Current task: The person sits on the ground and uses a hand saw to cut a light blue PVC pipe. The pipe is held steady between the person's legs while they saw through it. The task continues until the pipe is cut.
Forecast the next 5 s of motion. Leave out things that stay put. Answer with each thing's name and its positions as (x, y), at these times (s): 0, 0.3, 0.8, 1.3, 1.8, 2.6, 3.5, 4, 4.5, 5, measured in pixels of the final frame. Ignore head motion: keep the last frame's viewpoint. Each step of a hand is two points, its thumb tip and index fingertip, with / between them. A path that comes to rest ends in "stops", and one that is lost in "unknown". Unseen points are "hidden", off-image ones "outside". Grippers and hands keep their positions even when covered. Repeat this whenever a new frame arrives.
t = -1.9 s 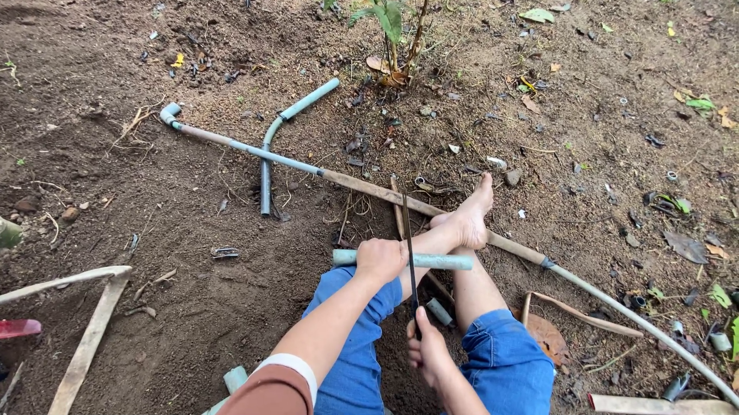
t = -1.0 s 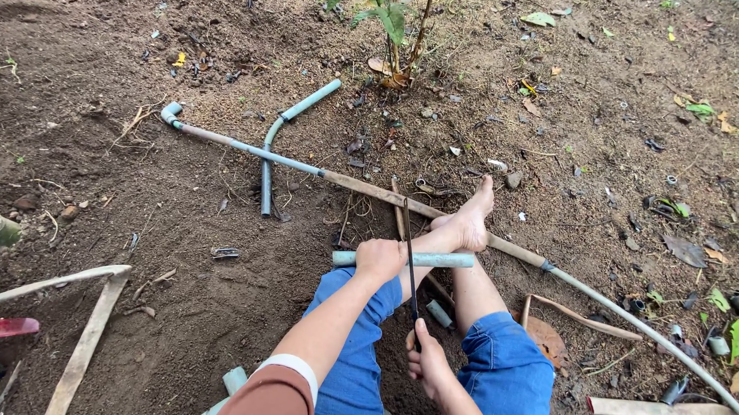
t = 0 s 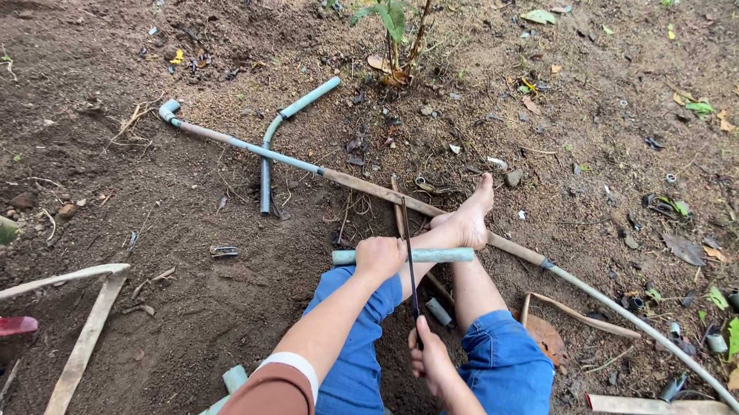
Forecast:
short light blue PVC pipe: (404, 256) (407, 263) (407, 262) (409, 259) (407, 257) (417, 259) (392, 252) (418, 253) (398, 265) (373, 270)
thin dark hand saw blade: (411, 269) (411, 255) (412, 258) (413, 258) (413, 266) (427, 274) (411, 285) (436, 284) (408, 271) (384, 276)
left hand: (399, 243)/(387, 260) (401, 247)/(389, 262) (402, 245)/(389, 263) (403, 244)/(391, 259) (402, 243)/(390, 260) (415, 251)/(401, 258) (396, 239)/(378, 247) (424, 239)/(401, 248) (391, 256)/(383, 269) (369, 257)/(362, 273)
right hand: (424, 315)/(412, 345) (425, 299)/(410, 327) (424, 300)/(411, 329) (427, 303)/(413, 332) (428, 315)/(414, 344) (431, 334)/(428, 337) (407, 352)/(409, 349) (430, 349)/(430, 349) (434, 346)/(436, 333) (415, 349)/(413, 328)

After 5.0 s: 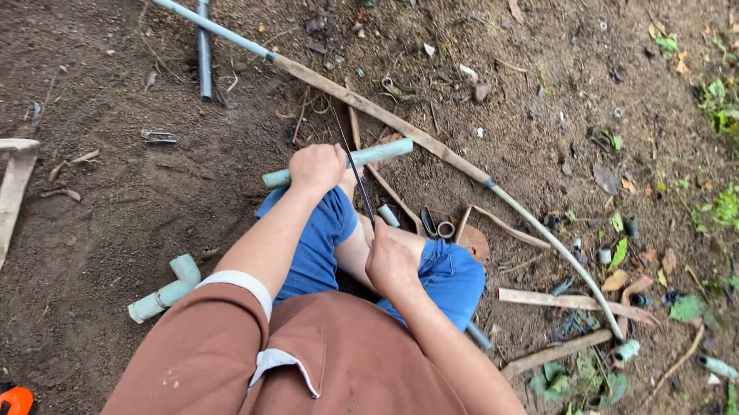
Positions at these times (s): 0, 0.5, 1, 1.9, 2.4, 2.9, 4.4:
short light blue PVC pipe: (343, 163) (339, 158) (340, 168) (349, 178) stops
left hand: (341, 148)/(330, 165) (331, 144)/(325, 160) (327, 162)/(324, 181) (337, 169)/(336, 185) (339, 180)/(336, 189) (339, 164)/(333, 178) (341, 166)/(335, 175)
right hand: (377, 241)/(377, 223) (377, 247)/(381, 243) (368, 248)/(377, 240) (373, 227)/(379, 222) (373, 231)/(381, 221) (372, 243)/(378, 240) (369, 225)/(375, 224)

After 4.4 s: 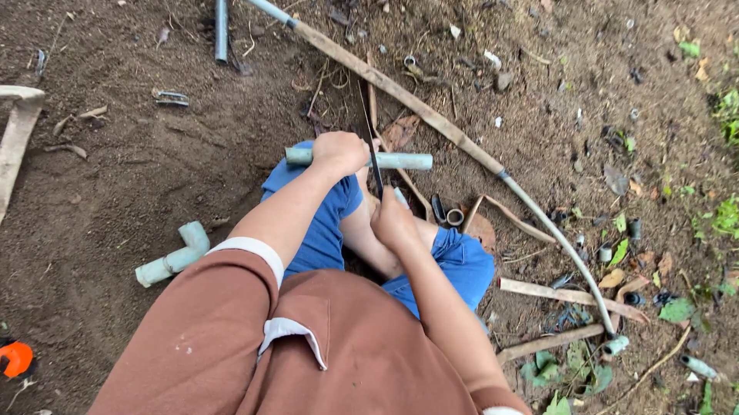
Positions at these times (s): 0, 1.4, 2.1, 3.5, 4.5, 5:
short light blue PVC pipe: (364, 159) (370, 158) (389, 169) (422, 171) (408, 161) (413, 174)
thin dark hand saw blade: (371, 144) (380, 147) (436, 172) (425, 180) (418, 195) (419, 188)
left hand: (359, 145)/(350, 153) (368, 138)/(355, 154) (366, 184)/(370, 177) (407, 186)/(395, 173) (395, 177)/(387, 169) (392, 176)/(388, 176)
right hand: (377, 208)/(382, 208) (382, 213)/(385, 209) (430, 250)/(432, 231) (434, 274)/(424, 256) (434, 280)/(411, 280) (430, 268)/(409, 269)

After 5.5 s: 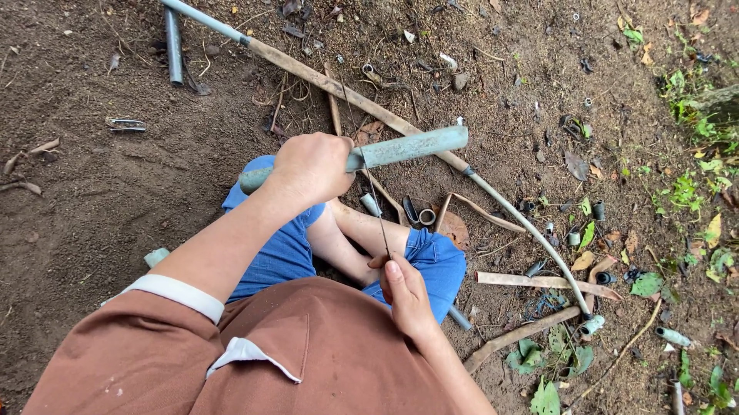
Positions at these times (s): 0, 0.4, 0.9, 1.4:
thin dark hand saw blade: (366, 171) (363, 168) (373, 191) (375, 192)
left hand: (336, 169)/(333, 166) (335, 157)/(326, 158) (347, 167)/(337, 172) (352, 181)/(342, 179)

